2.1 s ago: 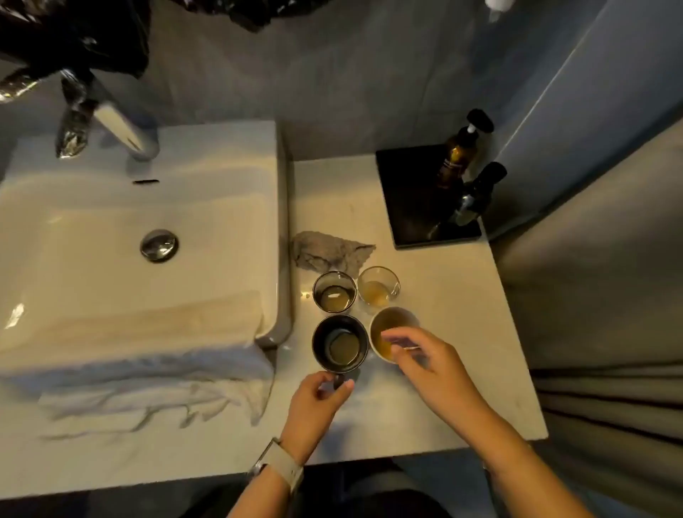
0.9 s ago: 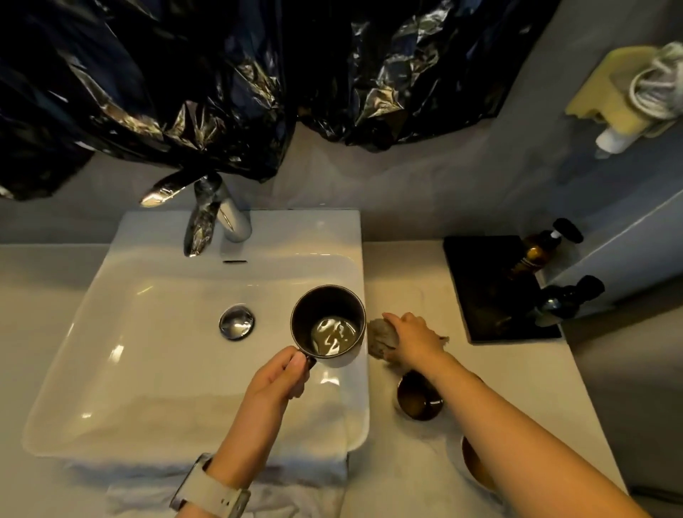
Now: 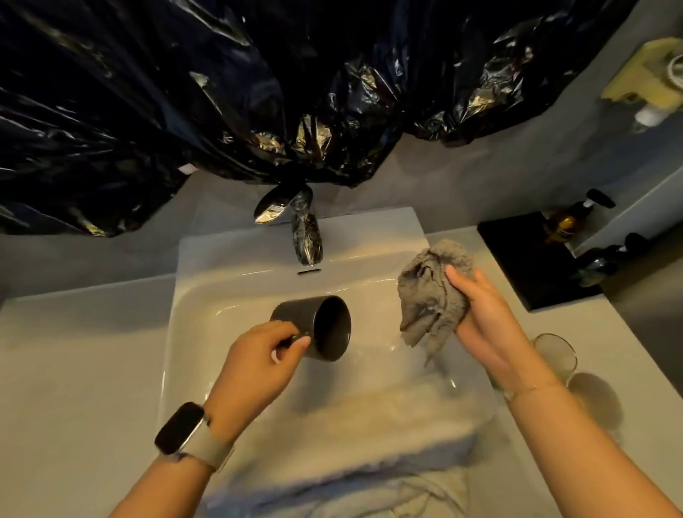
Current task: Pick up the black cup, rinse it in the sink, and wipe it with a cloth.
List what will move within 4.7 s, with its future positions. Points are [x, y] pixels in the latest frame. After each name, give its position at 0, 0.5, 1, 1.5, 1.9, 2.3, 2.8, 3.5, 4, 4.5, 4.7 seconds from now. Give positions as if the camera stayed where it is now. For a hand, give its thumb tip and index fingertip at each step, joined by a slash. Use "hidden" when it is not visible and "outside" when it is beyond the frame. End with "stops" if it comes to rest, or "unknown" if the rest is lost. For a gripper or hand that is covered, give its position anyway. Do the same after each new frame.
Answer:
black mug: [313, 327] [273, 313] [271, 321] [278, 305] [290, 306] [296, 299] [307, 302] [313, 306] [308, 316] [293, 327] [311, 316]
gray cloth: [432, 295] [417, 313] [411, 298] [371, 257] [342, 227] [315, 198] [369, 312] [383, 288] [366, 297] [389, 321] [370, 293]
left hand: [309, 335]/[301, 353] [294, 333]/[290, 330] [251, 315]/[255, 333] [248, 318]/[255, 340] [256, 316]/[264, 339] [267, 309]/[270, 335] [279, 313]/[278, 330] [286, 308]/[285, 327] [293, 297]/[288, 317] [300, 290]/[290, 302] [308, 285]/[300, 291]
right hand: [446, 268]/[436, 258] [416, 293]/[418, 289] [403, 257]/[384, 264] [282, 214]/[282, 190] [281, 198]/[282, 178] [288, 198]/[296, 170] [383, 289]/[379, 303] [412, 237]/[408, 263] [378, 244]/[361, 261] [409, 294]/[394, 289] [384, 266]/[364, 268]

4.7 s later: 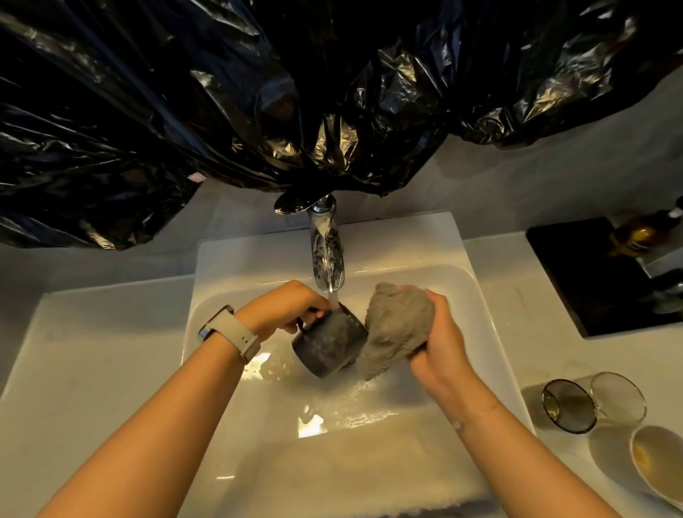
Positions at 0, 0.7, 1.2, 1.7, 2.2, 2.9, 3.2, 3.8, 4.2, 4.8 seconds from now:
black mug: [330, 341] [323, 331] [314, 322] [317, 315] [312, 319] [324, 322] [319, 316] [312, 319] [309, 321] [313, 339]
gray cloth: [397, 325] [354, 326] [341, 332] [346, 324] [346, 327] [349, 333] [355, 323] [345, 324] [343, 331] [340, 328]
left hand: [328, 306]/[318, 315] [327, 294]/[327, 303] [303, 291]/[323, 305] [322, 300]/[317, 308] [319, 309]/[315, 305] [315, 298]/[335, 311] [335, 309]/[326, 308] [317, 304]/[322, 312] [315, 311]/[310, 316] [323, 327]/[316, 342]
right hand: [415, 290]/[392, 293] [337, 331]/[334, 307] [327, 350]/[320, 312] [327, 313]/[321, 305] [326, 317]/[324, 309] [336, 350]/[331, 318] [335, 326]/[337, 306] [331, 300]/[336, 300] [326, 324]/[330, 306] [317, 304]/[323, 299]

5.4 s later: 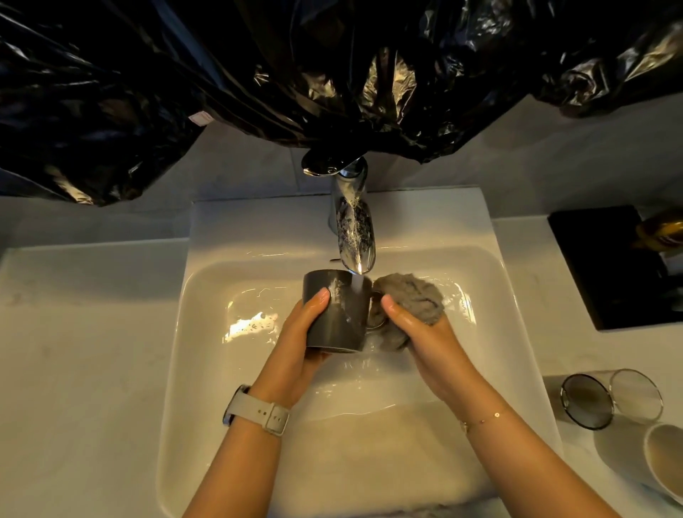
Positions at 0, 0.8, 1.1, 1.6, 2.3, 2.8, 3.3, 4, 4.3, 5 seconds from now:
black mug: [337, 311] [320, 311] [323, 320] [322, 319] [318, 321] [333, 317] [332, 311] [341, 318] [331, 319] [333, 317]
gray cloth: [407, 305] [365, 317] [367, 320] [370, 316] [373, 346] [385, 331] [401, 317] [380, 327] [369, 322] [373, 322]
left hand: [329, 297]/[341, 291] [324, 296]/[316, 284] [330, 309]/[317, 294] [318, 302]/[318, 299] [317, 307]/[328, 306] [330, 297]/[316, 285] [302, 293]/[315, 289] [340, 303]/[341, 307] [318, 295]/[327, 300] [308, 294]/[330, 291]
right hand: [379, 297]/[383, 288] [354, 292]/[345, 286] [361, 282]/[349, 289] [368, 283]/[355, 296] [355, 318]/[351, 313] [373, 290]/[364, 301] [408, 283]/[391, 294] [360, 290]/[352, 297] [343, 320]/[359, 286] [345, 337]/[358, 286]

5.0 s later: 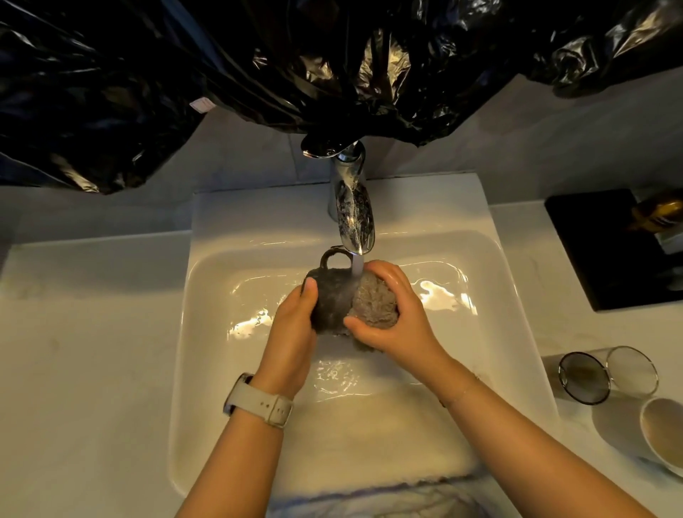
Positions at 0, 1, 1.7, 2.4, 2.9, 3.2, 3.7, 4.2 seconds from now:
black mug: [335, 300] [333, 306] [335, 307] [342, 297] [337, 299] [321, 292] [326, 304] [342, 304]
gray cloth: [374, 303] [383, 319] [382, 312] [368, 319] [375, 285] [351, 302] [365, 302] [387, 305]
left hand: [310, 278]/[331, 276] [307, 288]/[327, 286] [312, 293]/[324, 290] [317, 293]/[337, 285] [307, 303]/[329, 290] [292, 295]/[315, 286] [298, 299]/[316, 295] [348, 288]/[345, 300]
right hand: [347, 319]/[358, 268] [359, 326]/[371, 285] [368, 308]/[365, 277] [383, 285]/[365, 282] [388, 248]/[368, 254] [358, 266]/[341, 274] [366, 264]/[351, 275] [360, 288]/[361, 286]

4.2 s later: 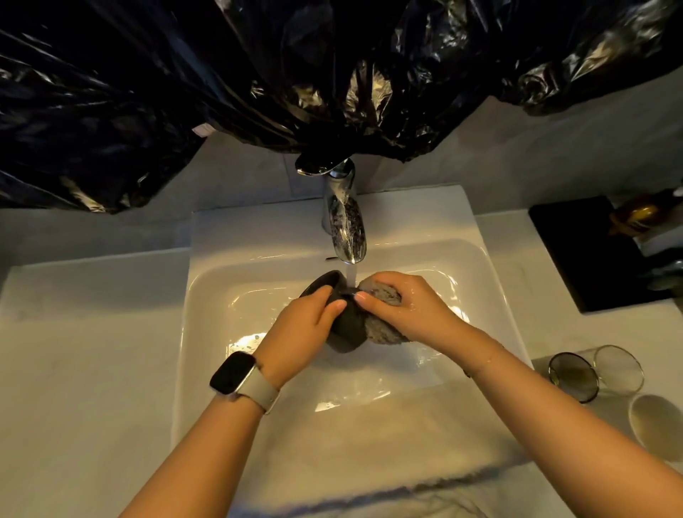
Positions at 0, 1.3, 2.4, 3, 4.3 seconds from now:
black mug: [338, 312] [334, 308] [323, 318] [318, 320] [330, 321]
gray cloth: [381, 312] [399, 290] [356, 320] [346, 309] [357, 318]
left hand: [343, 297]/[341, 309] [314, 283]/[334, 287] [322, 289]/[332, 302] [332, 295]/[346, 317] [336, 293]/[347, 311]
right hand: [354, 296]/[356, 294] [401, 254]/[393, 255] [338, 333]/[340, 305] [332, 316]/[340, 288] [344, 291]/[351, 298]

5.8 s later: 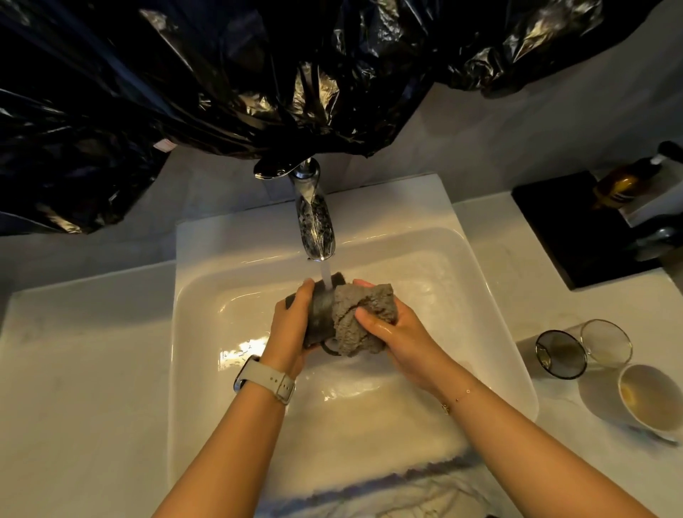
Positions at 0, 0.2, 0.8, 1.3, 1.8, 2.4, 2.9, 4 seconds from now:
black mug: [321, 313] [328, 304] [316, 297] [303, 280] [328, 298] [309, 291] [314, 312] [319, 300]
gray cloth: [362, 316] [347, 331] [334, 319] [337, 299] [344, 326] [335, 312] [342, 327] [359, 301]
left hand: [313, 277]/[330, 289] [320, 270]/[325, 289] [294, 273]/[326, 283] [306, 277]/[298, 266] [306, 277]/[327, 283] [304, 282]/[303, 282] [294, 288]/[325, 298] [294, 297]/[319, 299]
right hand: [355, 310]/[353, 285] [333, 347]/[335, 308] [329, 333]/[319, 305] [333, 295]/[329, 288] [332, 336]/[329, 316] [327, 300]/[319, 298] [330, 339]/[327, 321] [344, 286]/[330, 284]

